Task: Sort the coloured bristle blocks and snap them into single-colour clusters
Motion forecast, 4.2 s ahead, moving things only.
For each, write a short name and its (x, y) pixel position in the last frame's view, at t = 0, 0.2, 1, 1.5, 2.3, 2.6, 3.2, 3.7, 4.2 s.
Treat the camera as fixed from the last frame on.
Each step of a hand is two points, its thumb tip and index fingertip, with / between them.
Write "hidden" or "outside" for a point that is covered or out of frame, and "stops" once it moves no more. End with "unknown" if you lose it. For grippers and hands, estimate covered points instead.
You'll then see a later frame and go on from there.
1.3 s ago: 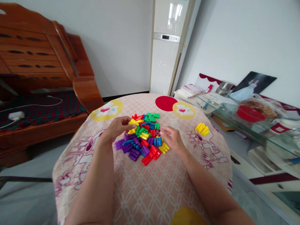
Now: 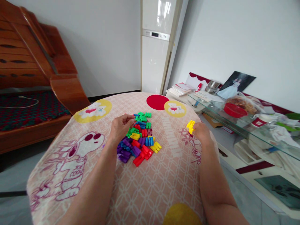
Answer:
yellow block: (137, 128) (137, 128) (128, 126) (149, 130) (189, 127) hidden hidden hidden hidden
yellow block: (135, 136) (135, 136) (135, 136) (135, 136) (135, 136) (135, 136) (147, 127) (153, 127) (160, 123)
left hand: (135, 121)/(135, 119) (131, 121)/(131, 119) (127, 124)/(128, 124) (148, 126)/(146, 130) (131, 123)/(131, 122) (134, 138)/(136, 133) (149, 130)/(149, 129) (153, 129)/(157, 127) (155, 129)/(157, 125)
right hand: (196, 129)/(193, 129) (196, 128)/(194, 128) (159, 130)/(157, 128) (155, 131)/(152, 132) (189, 127)/(189, 127) (179, 123)/(180, 124) (150, 135)/(148, 131) (154, 132)/(154, 133) (163, 125)/(161, 126)

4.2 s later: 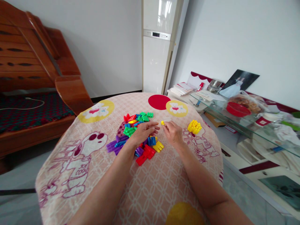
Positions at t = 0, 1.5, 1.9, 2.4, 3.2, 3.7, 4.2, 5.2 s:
yellow block: (133, 122) (130, 122) (154, 125) (179, 118) hidden hidden hidden hidden
yellow block: (158, 147) (158, 147) (158, 147) (158, 147) (158, 147) (159, 144) (179, 130) (200, 132)
left hand: (157, 129)/(159, 125) (132, 126)/(132, 125) (152, 126)/(152, 122) (147, 123)/(148, 120) (134, 118)/(134, 116) (129, 119)/(129, 117) stops
right hand: (165, 124)/(164, 126) (169, 125)/(170, 128) (161, 127)/(158, 126) (183, 119)/(179, 117) (189, 120)/(185, 119) (159, 147)/(156, 140) (182, 131)/(181, 133) (205, 132)/(201, 128)

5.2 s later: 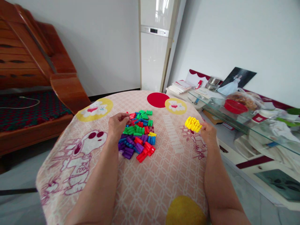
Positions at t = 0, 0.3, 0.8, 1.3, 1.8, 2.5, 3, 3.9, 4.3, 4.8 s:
yellow block: (152, 134) (152, 134) (157, 137) (182, 131) (190, 131) (189, 128) hidden hidden hidden hidden
blue block: (151, 140) (151, 140) (151, 140) (151, 140) (151, 140) (151, 140) (137, 141) stops
green block: hidden hidden hidden hidden hidden hidden hidden (153, 121) (165, 117) (166, 117)
left hand: (130, 118)/(130, 116) (129, 119)/(130, 116) (124, 118)/(125, 116) (123, 118)/(123, 116) (121, 119)/(121, 117) (124, 119)/(125, 117) (121, 124)/(122, 121) (123, 126)/(124, 121) (125, 122)/(128, 117) (125, 115)/(127, 113)
right hand: (203, 129)/(199, 125) (198, 125)/(196, 122) (157, 139)/(150, 138) (182, 130)/(179, 129) (192, 129)/(190, 129) (188, 127)/(188, 128) (137, 149)/(134, 134) (153, 123)/(150, 121) (166, 118)/(165, 117) (166, 117)/(167, 116)

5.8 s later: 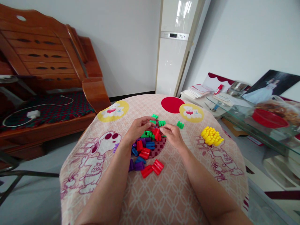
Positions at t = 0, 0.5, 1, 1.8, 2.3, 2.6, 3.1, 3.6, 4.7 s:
green block: (142, 132) (142, 132) (154, 128) (184, 119) (183, 124) (182, 124) (182, 124) hidden hidden
green block: (162, 123) (162, 123) (162, 123) (162, 123) (162, 123) (162, 123) (163, 128) (168, 123) (181, 124)
left hand: (153, 124)/(155, 121) (141, 132)/(143, 131) (151, 127)/(152, 125) (149, 124)/(150, 122) (145, 124)/(147, 122) (141, 124)/(144, 121) (143, 124)/(145, 122) (143, 124)/(146, 122) (151, 128)/(154, 123)
right hand: (160, 130)/(160, 132) (162, 129)/(162, 133) (160, 129)/(157, 126) (186, 120)/(186, 119) (187, 122)/(185, 121) (167, 126)/(165, 119) (163, 130)/(162, 128) (171, 124)/(169, 121) (165, 125)/(161, 122)

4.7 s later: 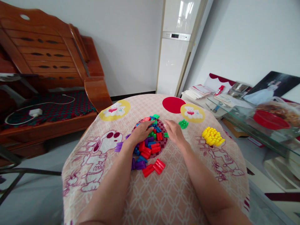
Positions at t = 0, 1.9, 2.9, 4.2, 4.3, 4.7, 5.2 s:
green block: (151, 131) (186, 124) hidden hidden hidden hidden hidden
green block: hidden hidden (140, 124) (179, 128) hidden hidden hidden
green block: hidden hidden hidden (149, 132) (149, 132) (156, 133) (178, 125)
left hand: (152, 127)/(156, 122) (154, 131)/(154, 133) (140, 128)/(142, 123) (148, 127)/(149, 125) (151, 132)/(151, 131) (154, 134)/(155, 134) (152, 127)/(154, 126)
right hand: (166, 124)/(163, 122) (187, 125)/(188, 127) (174, 125)/(175, 129) (178, 125)/(178, 125) (172, 127)/(172, 127) (158, 135)/(155, 135) (181, 126)/(180, 128)

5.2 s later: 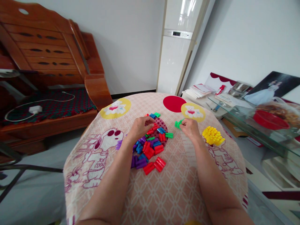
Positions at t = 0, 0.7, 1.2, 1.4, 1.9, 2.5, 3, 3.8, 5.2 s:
green block: (169, 135) (169, 133) (176, 128) (186, 118) (178, 119) hidden hidden hidden hidden
green block: hidden hidden hidden (152, 136) (150, 135) (148, 131) (147, 129) (147, 129) (182, 123)
green block: (157, 115) (157, 115) (157, 115) (157, 115) (157, 115) (157, 115) (156, 116) (179, 114) hidden
left hand: (153, 125)/(155, 124) (151, 138)/(153, 138) (150, 137)/(153, 139) (149, 137)/(153, 138) (148, 134)/(152, 135) (146, 129)/(150, 128) (144, 128)/(148, 127) (145, 128)/(149, 126) (155, 126)/(155, 125)
right hand: (181, 125)/(180, 127) (168, 134)/(168, 133) (176, 126)/(178, 128) (189, 118)/(188, 118) (180, 117)/(177, 119) (168, 115)/(166, 116) (159, 116)/(156, 116) (181, 111)/(177, 110) (184, 125)/(181, 123)

